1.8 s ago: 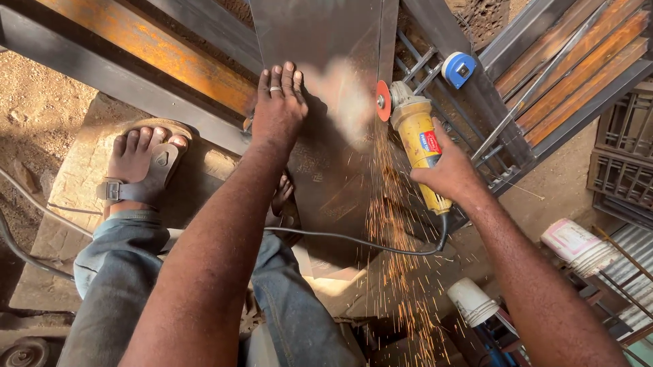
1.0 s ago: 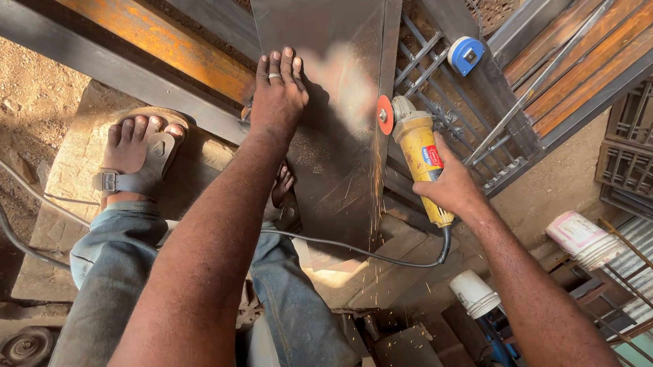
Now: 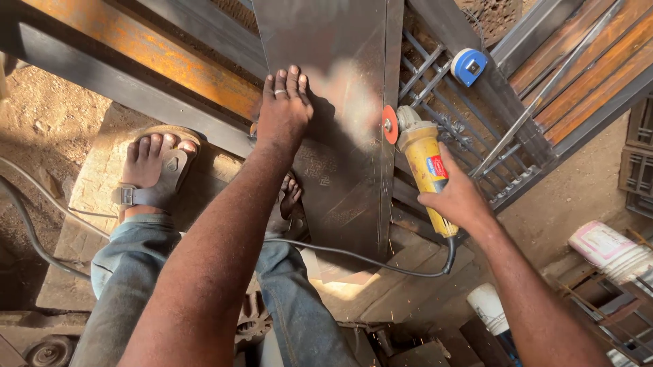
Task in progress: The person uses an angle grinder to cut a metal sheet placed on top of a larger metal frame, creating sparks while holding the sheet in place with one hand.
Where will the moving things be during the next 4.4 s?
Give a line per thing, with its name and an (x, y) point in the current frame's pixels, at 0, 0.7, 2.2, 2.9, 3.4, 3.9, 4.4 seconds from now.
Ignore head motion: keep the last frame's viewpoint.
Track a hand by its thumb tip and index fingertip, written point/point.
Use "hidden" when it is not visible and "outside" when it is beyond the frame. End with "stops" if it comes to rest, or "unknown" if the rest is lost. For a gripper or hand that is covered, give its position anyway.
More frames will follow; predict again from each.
yellow angle grinder: (425, 163) (416, 252) (447, 76) (450, 62) (449, 65) (445, 74) (443, 84)
grey metal sheet: (335, 102) (343, 96) (342, 72) (349, 66) (348, 71) (347, 74) (348, 80)
left hand: (295, 105)/(298, 77) (290, 82)/(281, 44) (295, 86)/(303, 30) (299, 60)/(303, 29) (299, 67)/(300, 38) (298, 63)/(302, 31) (292, 64)/(288, 41)
right hand: (423, 201)/(450, 143) (404, 279)/(432, 236) (435, 117)/(475, 44) (435, 106)/(478, 28) (436, 108)/(476, 33) (434, 116)/(471, 44) (434, 126)/(469, 54)

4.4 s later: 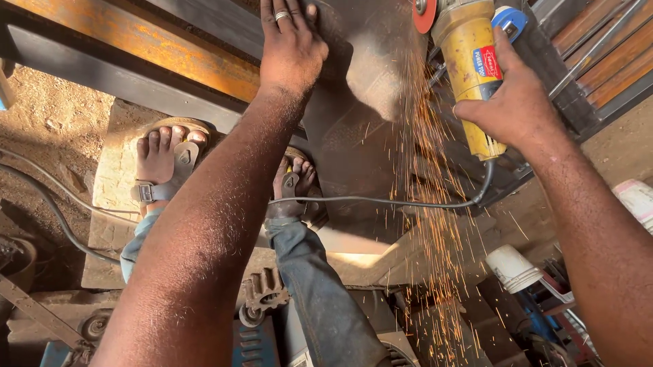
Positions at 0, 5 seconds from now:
yellow angle grinder: (472, 61) (464, 185)
grey metal sheet: (362, 56) (359, 93)
left hand: (299, 42)/(292, 14) (299, 73)/(289, 36)
right hand: (459, 110)/(505, 23) (450, 217)/(470, 173)

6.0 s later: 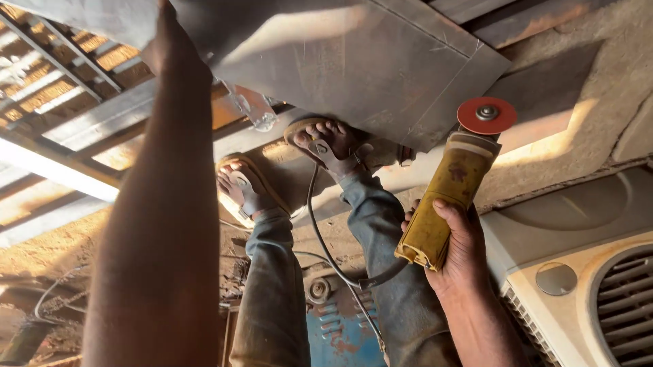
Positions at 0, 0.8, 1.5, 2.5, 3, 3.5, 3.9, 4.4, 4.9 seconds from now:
yellow angle grinder: (457, 181) (430, 174) (418, 165) (464, 84) (493, 41) (436, 93) (435, 83) (430, 81) (429, 84)
grey metal sheet: (291, 46) (192, 47) (133, 61) (140, 17) (128, 15) (122, 6) (135, 6) (140, 12) (146, 5)
left hand: (163, 5)/(169, 31) (65, 109)/(102, 96) (137, 120)/(123, 128) (227, 96)/(219, 42) (222, 94)/(215, 51) (216, 94)/(206, 44) (222, 95)/(212, 45) (223, 100)/(212, 47) (215, 96)/(211, 46)
right hand: (438, 205)/(437, 190) (405, 207)/(422, 180) (394, 205)/(420, 165) (444, 131)/(468, 73) (476, 106)/(519, 17) (424, 141)/(460, 70) (422, 129)/(461, 54) (419, 129)/(457, 54) (415, 127)/(458, 55)

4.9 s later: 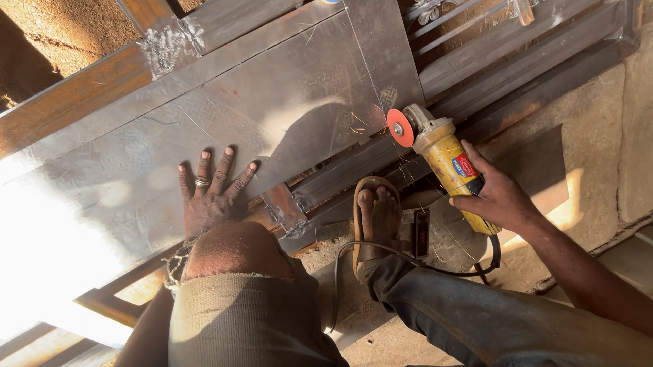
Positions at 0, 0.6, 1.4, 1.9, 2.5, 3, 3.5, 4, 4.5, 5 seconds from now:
yellow angle grinder: (451, 164) (448, 159) (444, 150) (444, 142) (441, 135) (437, 127) (436, 121) (433, 113) (431, 102) (429, 93)
grey metal sheet: (204, 138) (200, 136) (192, 155) (190, 153) (189, 155) (186, 154) (181, 156) stops
left hand: (253, 206)/(254, 163) (264, 220)/(254, 164) (272, 219)/(256, 165) (272, 215)/(257, 161) stops
right hand: (450, 202)/(468, 139) (447, 198)/(465, 132) (447, 194)/(464, 125) (447, 187)/(465, 117) (443, 179)/(462, 110) (441, 172)/(459, 101) (438, 166)/(457, 94) (435, 159)/(454, 85) (434, 150)/(452, 75) (431, 139)/(449, 63)

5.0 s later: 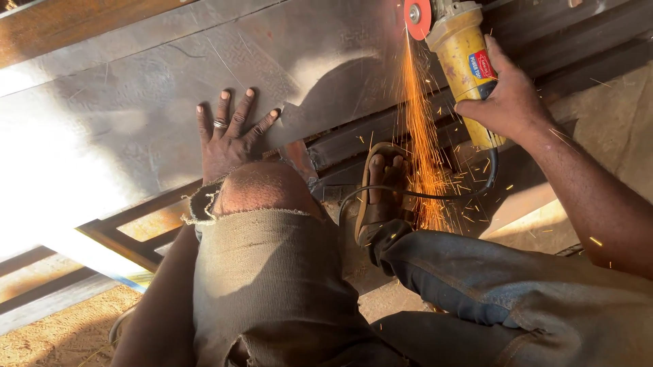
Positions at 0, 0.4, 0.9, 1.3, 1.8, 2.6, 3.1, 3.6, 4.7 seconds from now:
yellow angle grinder: (465, 61) (463, 48) (463, 38) (466, 36) (495, 112) (482, 118) (467, 44) (464, 36) (464, 12)
grey metal sheet: (199, 90) (199, 89) (197, 91) (191, 92) (195, 104) (203, 90) (197, 85) (194, 86) (190, 83)
left hand: (284, 163)/(277, 111) (283, 160)/(275, 110) (283, 164)/(276, 111) (280, 160)/(274, 108) (300, 63)/(304, 47) (284, 119)/(258, 92) (287, 118)/(265, 81) (284, 120)/(267, 85) (288, 118)/(262, 81)
right hand: (458, 110)/(492, 33) (459, 98)/(491, 19) (459, 89)/(489, 7) (458, 87)/(487, 7) (481, 154)/(506, 94) (471, 158)/(505, 95) (460, 96)/(498, 15) (457, 87)/(494, 5) (458, 68)/outside

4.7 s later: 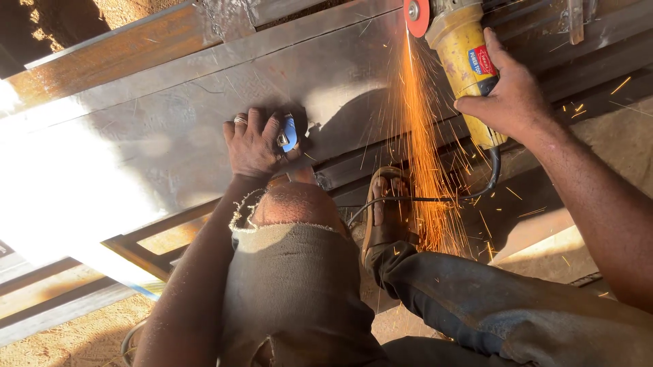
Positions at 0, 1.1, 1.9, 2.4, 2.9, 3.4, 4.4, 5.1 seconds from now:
yellow angle grinder: (464, 57) (463, 68) (464, 67) (464, 78) (463, 85) (464, 91) (465, 95) (471, 93)
grey metal sheet: (209, 117) (211, 121) (213, 121) (216, 121) (220, 121) (222, 116) (222, 119) (231, 119)
blue tape measure: (287, 131) (286, 132) (287, 129) (285, 129) (287, 131) (279, 111) (300, 118) (298, 125)
left hand: (298, 148)/(275, 114) (302, 142)/(274, 111) (305, 139)/(276, 110) (307, 141)/(275, 110) (297, 133)/(279, 103) (286, 128)/(295, 108) (312, 165)/(316, 120) (310, 169)/(318, 128)
right hand: (459, 107)/(493, 28) (458, 117)/(492, 39) (460, 114)/(491, 35) (460, 126)/(493, 49) (460, 135)/(493, 61) (461, 138)/(492, 64) (464, 143)/(491, 71) (465, 138)/(494, 63)

